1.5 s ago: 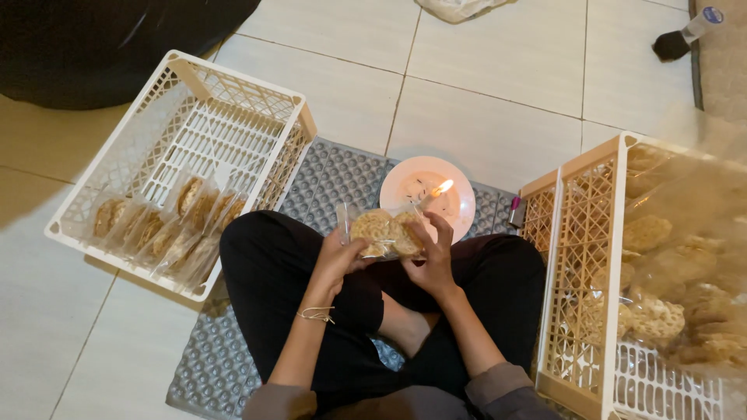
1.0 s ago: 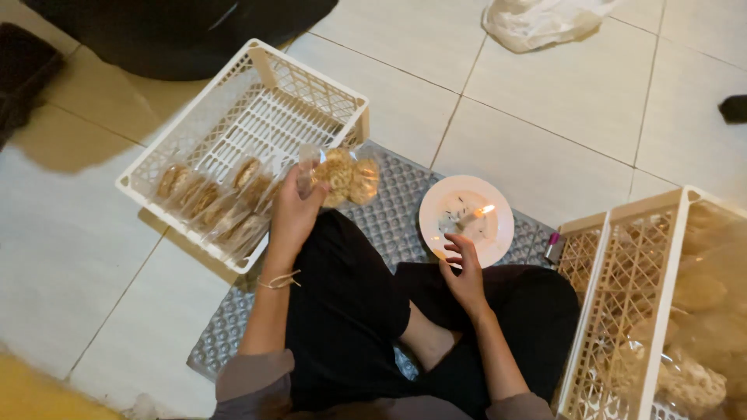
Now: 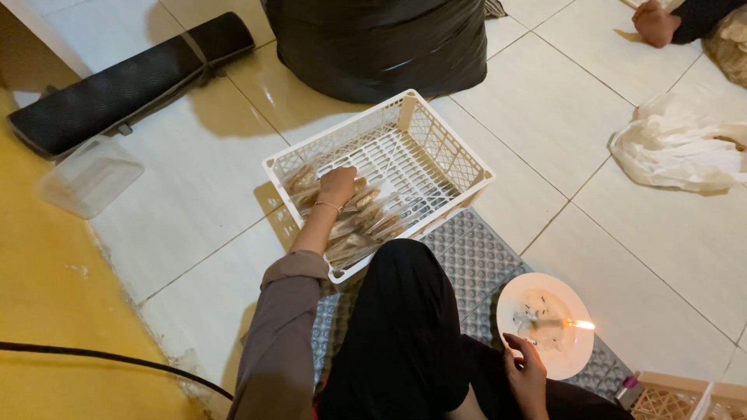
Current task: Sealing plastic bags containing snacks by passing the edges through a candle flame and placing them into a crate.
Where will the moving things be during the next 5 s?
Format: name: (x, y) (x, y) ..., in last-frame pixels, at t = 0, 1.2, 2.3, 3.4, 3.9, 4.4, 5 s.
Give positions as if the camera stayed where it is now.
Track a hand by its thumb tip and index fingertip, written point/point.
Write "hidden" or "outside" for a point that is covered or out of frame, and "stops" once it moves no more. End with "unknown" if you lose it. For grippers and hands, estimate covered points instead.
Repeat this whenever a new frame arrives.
left hand: (346, 182)/(351, 182) (347, 190)/(354, 197) (451, 206)/(444, 211) unknown
right hand: (508, 347)/(504, 334) (508, 349)/(504, 337) (609, 398)/(593, 411) outside outside outside outside

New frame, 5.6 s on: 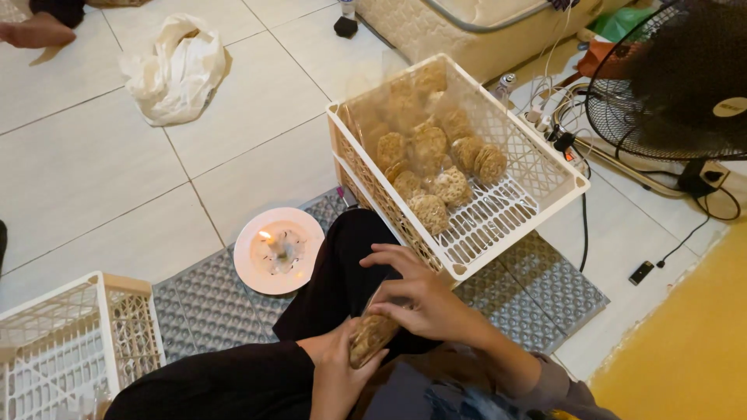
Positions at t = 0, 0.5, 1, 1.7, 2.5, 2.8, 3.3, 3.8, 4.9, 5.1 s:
clear plastic bag of round crackers: (371, 335) (359, 332) (351, 354) (340, 364) (330, 331) (335, 332) (329, 316) (313, 327) stops
left hand: (384, 353)/(361, 319) (373, 360)/(356, 331) (353, 374)/(349, 347) (335, 391)/(339, 353) (329, 364)/(316, 329) (345, 363)/(333, 328) (293, 320)/(296, 317) (285, 327)/(288, 323) (285, 331)/(282, 320) (281, 330)/(282, 322)
right hand: (369, 309)/(371, 309) (373, 322)/(367, 294) (386, 334)/(386, 317) (384, 313)/(387, 311) (366, 305)/(358, 246) (348, 298)/(348, 307) (350, 302)/(350, 298) (332, 299)/(334, 295) (332, 291)/(326, 287) (328, 295)/(324, 292)

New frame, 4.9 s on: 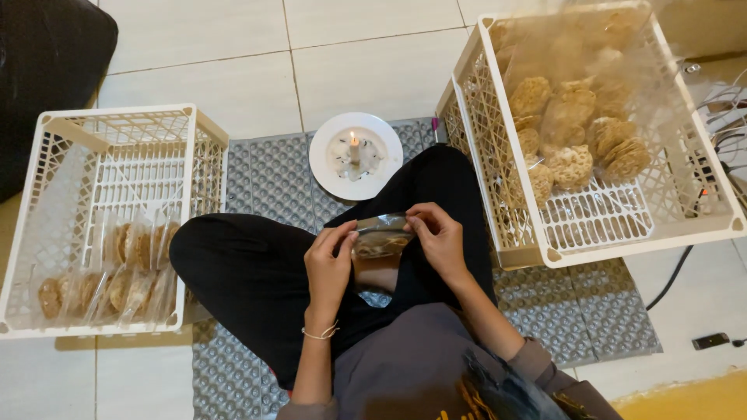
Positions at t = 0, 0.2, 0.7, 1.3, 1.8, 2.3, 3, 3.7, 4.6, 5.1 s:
left hand: (354, 232)/(356, 221) (351, 230)/(355, 223) (353, 232)/(358, 228) (364, 225)/(362, 222) (384, 224)/(380, 228) (383, 222)/(379, 232) (379, 225)/(380, 236) (377, 228)/(382, 228) (363, 216)/(361, 203) (349, 209)/(353, 208)
right hand: (409, 216)/(406, 209) (403, 218)/(401, 213) (400, 228)/(401, 222) (403, 226)/(402, 216) (403, 226)/(401, 218) (401, 224)/(396, 219) (390, 237)/(388, 235) (399, 224)/(393, 220) (402, 212)/(398, 211) (400, 206)/(396, 207)

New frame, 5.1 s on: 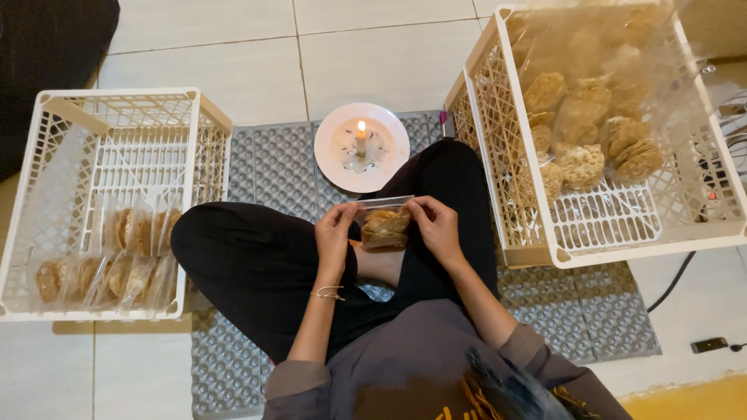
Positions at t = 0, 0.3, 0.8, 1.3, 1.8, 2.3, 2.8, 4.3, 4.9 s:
clear plastic bag of round crackers: (384, 225) (379, 219) (366, 209) (356, 200) (355, 195) (353, 192) (354, 189) (358, 188) (361, 187)
left hand: (355, 203)/(359, 203) (347, 196)/(353, 197) (328, 181)/(335, 185) (320, 164)/(327, 170) (318, 164)/(325, 169) (315, 161)/(322, 166) (317, 158)/(323, 164) (322, 155)/(328, 160) (326, 151)/(333, 158)
right hand: (407, 202)/(403, 203) (403, 191)/(399, 192) (383, 170)/(383, 172) (370, 153)/(368, 159) (364, 152)/(364, 158) (362, 150)/(362, 156) (363, 148)/(362, 152) (367, 147)/(366, 152) (372, 146)/(371, 152)

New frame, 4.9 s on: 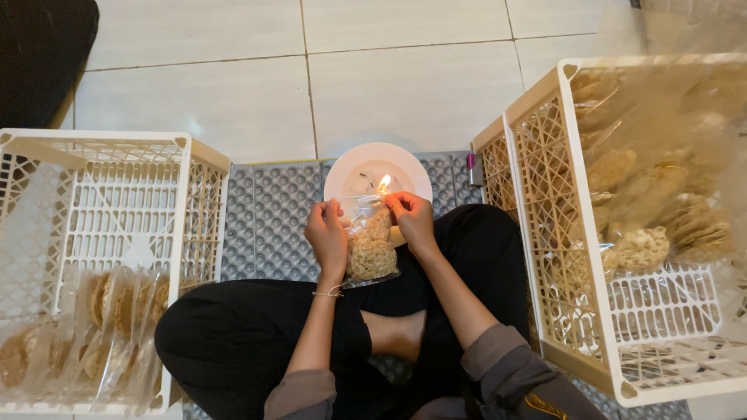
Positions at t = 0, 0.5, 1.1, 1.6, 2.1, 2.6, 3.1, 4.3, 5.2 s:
right hand: (384, 197)/(381, 202) (390, 197)/(386, 203) (396, 197)/(393, 203) (389, 201)/(385, 204) (386, 205)/(382, 204) (385, 204)/(386, 204) (387, 205)/(387, 198) (380, 211)/(385, 189) (390, 200)/(388, 207)

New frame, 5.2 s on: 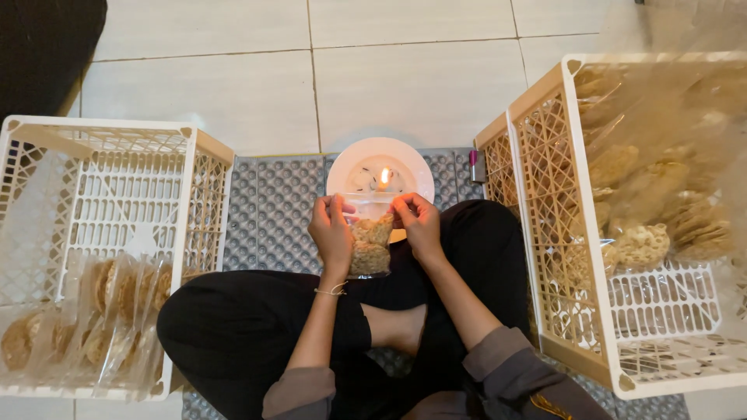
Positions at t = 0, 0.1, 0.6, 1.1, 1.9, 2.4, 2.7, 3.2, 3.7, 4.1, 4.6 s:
clear plastic bag of round crackers: (369, 239) (370, 240) (371, 237) (371, 233) (374, 233) stops
left hand: (335, 197)/(342, 204) (336, 197)/(342, 204) (341, 187)/(347, 195) (339, 186)/(345, 195) (340, 186)/(346, 195) (344, 184)/(350, 192) (345, 185)/(353, 192) (350, 183)/(356, 191) (356, 181)/(361, 192) (357, 182)/(363, 191) (348, 184)/(354, 193)
right hand: (396, 199)/(393, 206) (396, 199)/(394, 205) (398, 196)/(396, 203) (397, 192)/(394, 201) (400, 191)/(397, 199) (402, 191)/(399, 199) (403, 192)/(401, 197) (408, 192)/(405, 197) (413, 193)/(409, 199) (413, 194)/(411, 199) (404, 194)/(402, 198)

